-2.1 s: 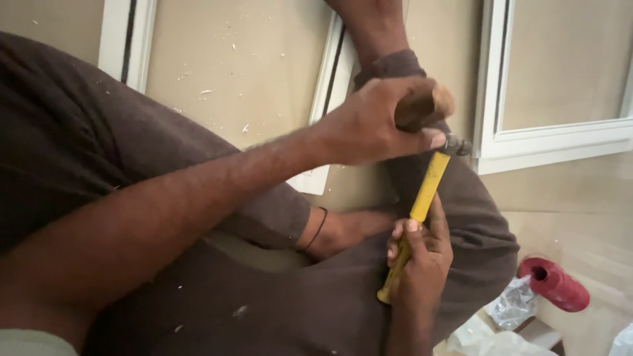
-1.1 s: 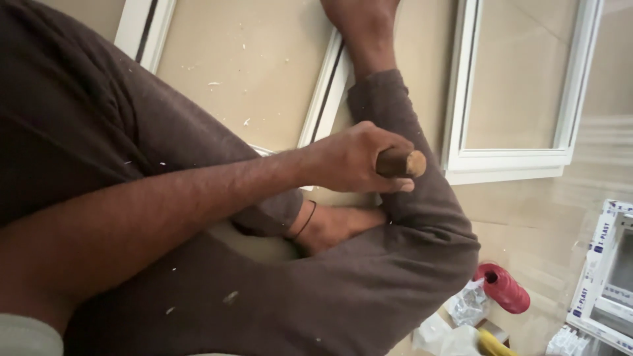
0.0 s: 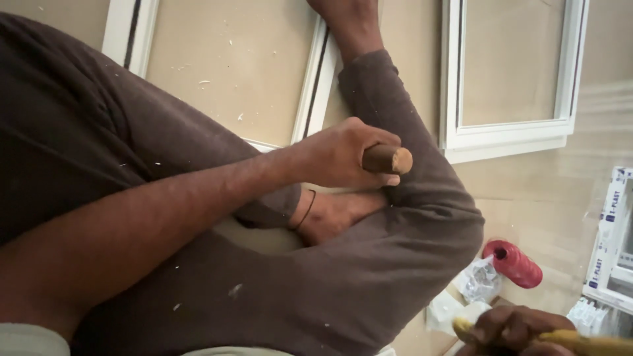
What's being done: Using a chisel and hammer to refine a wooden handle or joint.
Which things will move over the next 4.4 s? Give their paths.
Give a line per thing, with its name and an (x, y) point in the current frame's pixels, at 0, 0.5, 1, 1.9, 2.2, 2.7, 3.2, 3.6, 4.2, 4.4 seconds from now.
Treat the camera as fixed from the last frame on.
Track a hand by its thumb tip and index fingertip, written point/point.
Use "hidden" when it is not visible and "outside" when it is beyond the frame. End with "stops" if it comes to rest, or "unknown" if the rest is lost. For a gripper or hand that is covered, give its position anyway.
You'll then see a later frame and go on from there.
yellow-handled ball-peen hammer: (579, 343) (427, 237) (486, 263) (400, 214) (397, 213) (396, 213) (538, 346) (472, 288) (455, 232) (396, 225)
wooden-handled chisel: (374, 158) (377, 169) (381, 143) (316, 143) (314, 141) (308, 133) (321, 155) (328, 154) (343, 136) (324, 109)
left hand: (396, 188)/(389, 169) (400, 196)/(399, 176) (411, 173)/(410, 151) (331, 158)/(325, 113) (331, 158)/(322, 112) (326, 150)/(316, 104) (332, 175)/(337, 142) (336, 173)/(349, 132) (350, 150)/(361, 113) (346, 128)/(344, 85)
right hand: (477, 269)/(494, 252) (453, 335)/(480, 314) (431, 288)/(473, 263) (387, 240)/(406, 210) (385, 241)/(404, 210) (385, 242)/(403, 212) (469, 299)/(509, 264) (395, 255)/(414, 222) (416, 274)/(458, 241) (380, 256)/(402, 225)

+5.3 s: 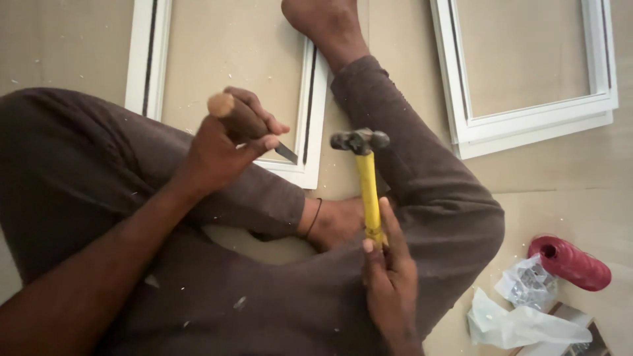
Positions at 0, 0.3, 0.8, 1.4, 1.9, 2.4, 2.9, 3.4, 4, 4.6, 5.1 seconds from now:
yellow-handled ball-peen hammer: (371, 205) (348, 222) (392, 196) (413, 206) (391, 198) (392, 197) stops
wooden-handled chisel: (253, 129) (254, 134) (311, 142) (333, 93) (299, 137) (322, 142) (321, 141) (324, 141) (327, 145) (325, 140) (331, 133)
left hand: (275, 139)/(259, 112) (283, 160)/(280, 130) (323, 160)/(323, 121) (340, 113)/(341, 44) (312, 152)/(285, 101) (333, 161)/(340, 111) (335, 162)/(337, 109) (336, 161)/(339, 110) (337, 165)/(341, 115) (337, 160)/(339, 110) (338, 154)/(341, 105)
right hand: (368, 243)/(385, 205) (377, 256)/(383, 217) (403, 241)/(418, 193) (403, 231)/(418, 201) (383, 223)/(396, 191) (383, 222)/(397, 192) (383, 221)/(397, 191) stops

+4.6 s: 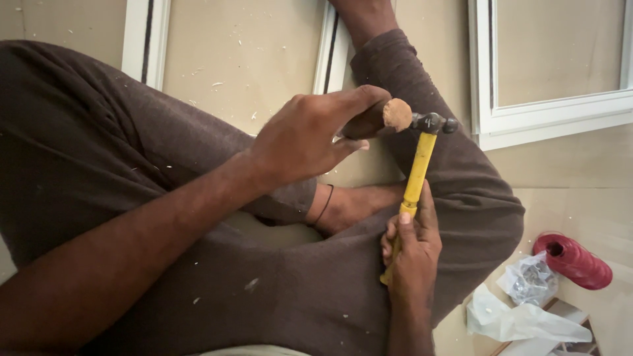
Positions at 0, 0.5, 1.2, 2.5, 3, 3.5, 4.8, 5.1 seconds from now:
yellow-handled ball-peen hammer: (413, 187) (416, 186) (479, 198) (402, 187) (403, 186) (401, 188) hidden (498, 273)
wooden-handled chisel: (362, 125) (369, 118) (361, 132) (320, 83) (317, 117) (326, 107) (398, 158) (401, 157)
left hand: (371, 148)/(383, 93) (373, 141)/(386, 87) (357, 144)/(373, 112) (334, 105)/(317, 26) (344, 130)/(328, 97) (371, 116)/(349, 107) (419, 189)/(413, 153) (426, 191)/(417, 157)
right hand: (403, 213)/(421, 182) (404, 213)/(422, 180) (472, 260)/(508, 233) (393, 217)/(404, 186) stops

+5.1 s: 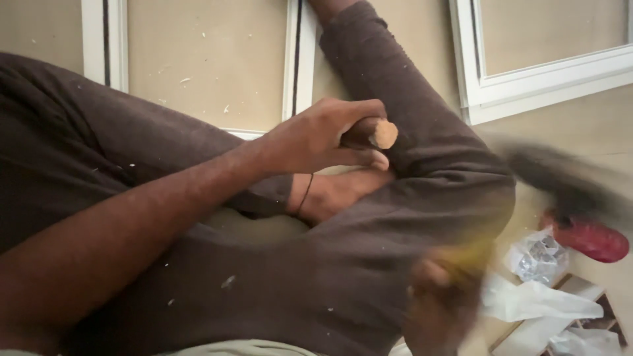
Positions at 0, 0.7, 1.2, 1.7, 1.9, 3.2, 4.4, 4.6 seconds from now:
yellow-handled ball-peen hammer: (480, 247) (438, 191) (427, 182) (424, 179) (419, 178) (399, 175) (383, 171) (376, 174)
wooden-handled chisel: (358, 135) (327, 124) (216, 84) (181, 20) (200, 36) (222, 98) (232, 87) (240, 88)
left hand: (386, 168)/(376, 134) (369, 123)/(347, 117) outside/(146, 33) outside outside (248, 64)/(237, 90) (263, 77)/(244, 77) (278, 78)/(259, 79)
right hand: (470, 267)/(468, 246) (419, 225)/(447, 191) (408, 215)/(432, 180) (408, 215)/(428, 182) (404, 212)/(424, 180) (386, 205)/(407, 171) (375, 207)/(393, 172) (370, 207)/(387, 172)

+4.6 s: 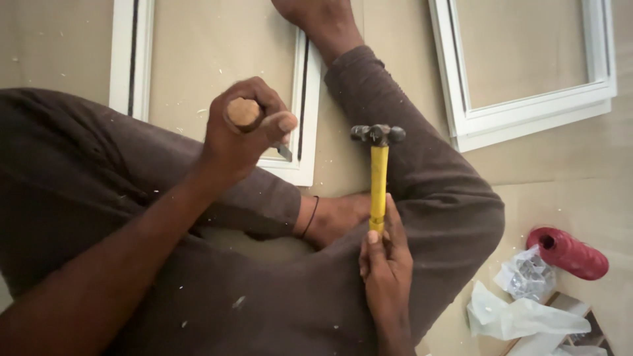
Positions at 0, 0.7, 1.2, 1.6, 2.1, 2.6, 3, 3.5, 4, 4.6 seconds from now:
yellow-handled ball-peen hammer: (378, 200) (422, 201) (376, 201) (396, 213) (383, 203) (383, 194) (392, 210) (380, 206) (369, 199) (355, 193)
wooden-handled chisel: (257, 126) (277, 135) (302, 141) (258, 114) (267, 127) (253, 121) (292, 139) (275, 123) (292, 191) (280, 213)
left hand: (292, 117)/(274, 117) (319, 135)/(298, 138) (341, 150)/(323, 143) (310, 118)/(284, 124) (303, 125)/(285, 130) (286, 117)/(271, 115) (326, 148)/(321, 129) (333, 141)/(308, 131) (311, 199)/(304, 169) (296, 250)/(296, 235)
right hand: (373, 232)/(388, 198) (410, 261)/(429, 217) (411, 262)/(427, 214) (385, 249)/(408, 216) (374, 237)/(391, 204) (388, 249)/(409, 204) (408, 239)/(427, 208) (373, 231)/(390, 200) (362, 226)/(376, 192) (349, 219)/(363, 189)

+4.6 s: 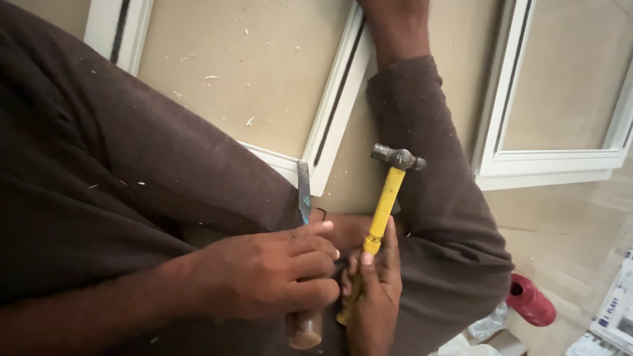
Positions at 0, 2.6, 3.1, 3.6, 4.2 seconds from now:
yellow-handled ball-peen hammer: (379, 224) hidden (402, 272) (398, 270) (348, 227)
wooden-handled chisel: (305, 252) (370, 149) (366, 138) (329, 150) (292, 181)
left hand: (313, 305)/(320, 292) (381, 187)/(390, 147) (370, 164)/(389, 101) (351, 179)/(356, 143) (320, 213)/(328, 189)

